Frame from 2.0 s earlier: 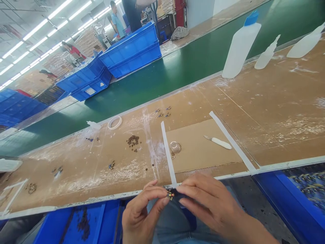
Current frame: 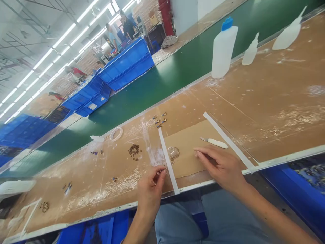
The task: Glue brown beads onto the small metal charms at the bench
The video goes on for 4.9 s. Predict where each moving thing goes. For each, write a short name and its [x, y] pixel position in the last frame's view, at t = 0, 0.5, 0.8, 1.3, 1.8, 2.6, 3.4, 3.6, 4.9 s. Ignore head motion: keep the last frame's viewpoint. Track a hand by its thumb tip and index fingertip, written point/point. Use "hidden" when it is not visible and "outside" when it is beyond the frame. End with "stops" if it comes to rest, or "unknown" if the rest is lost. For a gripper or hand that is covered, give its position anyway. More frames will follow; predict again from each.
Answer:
small metal charm: [167, 169] [172, 158] [172, 157] [167, 153] [170, 148] [153, 162] [147, 176] stops
left hand: [164, 171]/[166, 170] [171, 160]/[170, 160] [171, 160]/[171, 161] [165, 156]/[165, 157] [166, 150]/[168, 150] [150, 164]/[148, 165] [144, 179]/[145, 179] [145, 180]/[145, 180] [146, 178]/[148, 180]

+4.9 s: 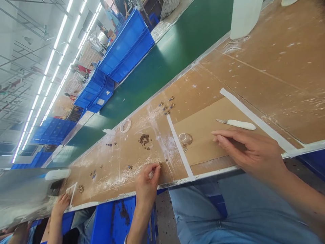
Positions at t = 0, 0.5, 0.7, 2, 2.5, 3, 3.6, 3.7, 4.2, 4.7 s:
small metal charm: [160, 164] [182, 188] [186, 192] [159, 114] stops
small metal charm: hidden [128, 169] [128, 169] [128, 169] [128, 171] [129, 167] [133, 168] [133, 169] [154, 161] [153, 159]
brown bead: [160, 166] [182, 187] [186, 190] hidden hidden hidden hidden hidden hidden hidden
left hand: [158, 166]/[160, 168] [178, 197]/[180, 195] [181, 200]/[185, 200] [152, 116]/[153, 117] [128, 171]/[129, 170] [132, 171]/[132, 166] [138, 168]/[134, 169] [138, 168]/[134, 171] [156, 163]/[154, 162] [153, 158]/[152, 157]
right hand: [220, 139]/[212, 133] [194, 188]/[186, 187] [196, 194]/[188, 193] [218, 138]/[214, 132] unknown

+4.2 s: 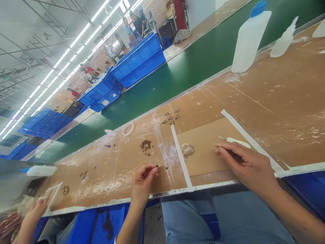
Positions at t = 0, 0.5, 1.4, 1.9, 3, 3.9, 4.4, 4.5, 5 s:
small metal charm: [156, 166] [155, 163] [174, 150] [185, 144] [165, 160] [166, 166] [167, 166] [165, 166] [175, 123]
brown bead: [167, 168] [167, 168] [167, 168] [167, 168] [167, 168] [166, 168] [166, 167] [165, 168] [175, 124]
left hand: [157, 168]/[155, 167] [156, 163]/[153, 162] [172, 154]/[169, 150] [182, 144]/[185, 146] [165, 162]/[163, 161] [166, 167]/[165, 168] [166, 168]/[166, 168] [165, 169]/[164, 168] [176, 125]/[174, 124]
right hand: [221, 150]/[216, 146] [221, 149]/[216, 145] [225, 146]/[218, 144] [227, 145]/[219, 143] [229, 146]/[221, 143] [226, 147]/[219, 145] stops

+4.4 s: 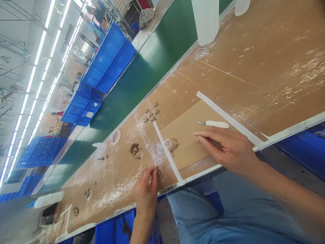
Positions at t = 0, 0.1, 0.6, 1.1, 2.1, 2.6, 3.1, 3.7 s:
small metal charm: [156, 168] [154, 169] [152, 122] [160, 91] [180, 134] [182, 129] [160, 96] [160, 98]
brown bead: [157, 169] [155, 169] [153, 123] [161, 92] [181, 133] [183, 130] hidden hidden
left hand: [154, 171]/[156, 170] [153, 172]/[154, 171] [152, 125]/[151, 124] [160, 94]/[160, 95] [175, 134]/[181, 139] [176, 132]/[184, 139] [161, 97]/[159, 98] [145, 119]/[140, 116]
right hand: [202, 138]/[196, 135] [202, 137]/[195, 135] [200, 138]/[193, 136] [197, 137]/[191, 133] [186, 134]/[180, 135] [187, 131]/[179, 131] [192, 130]/[181, 127] [191, 135]/[180, 131]

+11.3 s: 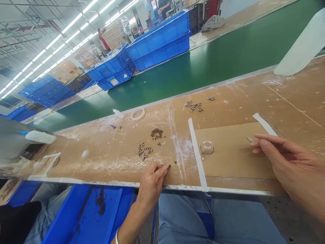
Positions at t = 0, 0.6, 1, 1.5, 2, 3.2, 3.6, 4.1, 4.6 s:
small metal charm: hidden hidden hidden hidden hidden hidden [171, 152] [198, 142] [212, 140]
left hand: [165, 170]/[171, 164] [156, 145]/[157, 147] [157, 147]/[159, 149] [163, 168]/[161, 172] [157, 173]/[163, 169] [144, 157]/[146, 155] [170, 155]/[169, 153] [198, 143]/[196, 143] [209, 139]/[209, 144]
right hand: [257, 141]/[252, 138] [259, 142]/[253, 137] [259, 141]/[253, 136] [258, 142]/[252, 137] [258, 143]/[253, 137] [260, 143]/[255, 137] [260, 141]/[253, 136] [269, 139]/[257, 134] [271, 139]/[258, 133]

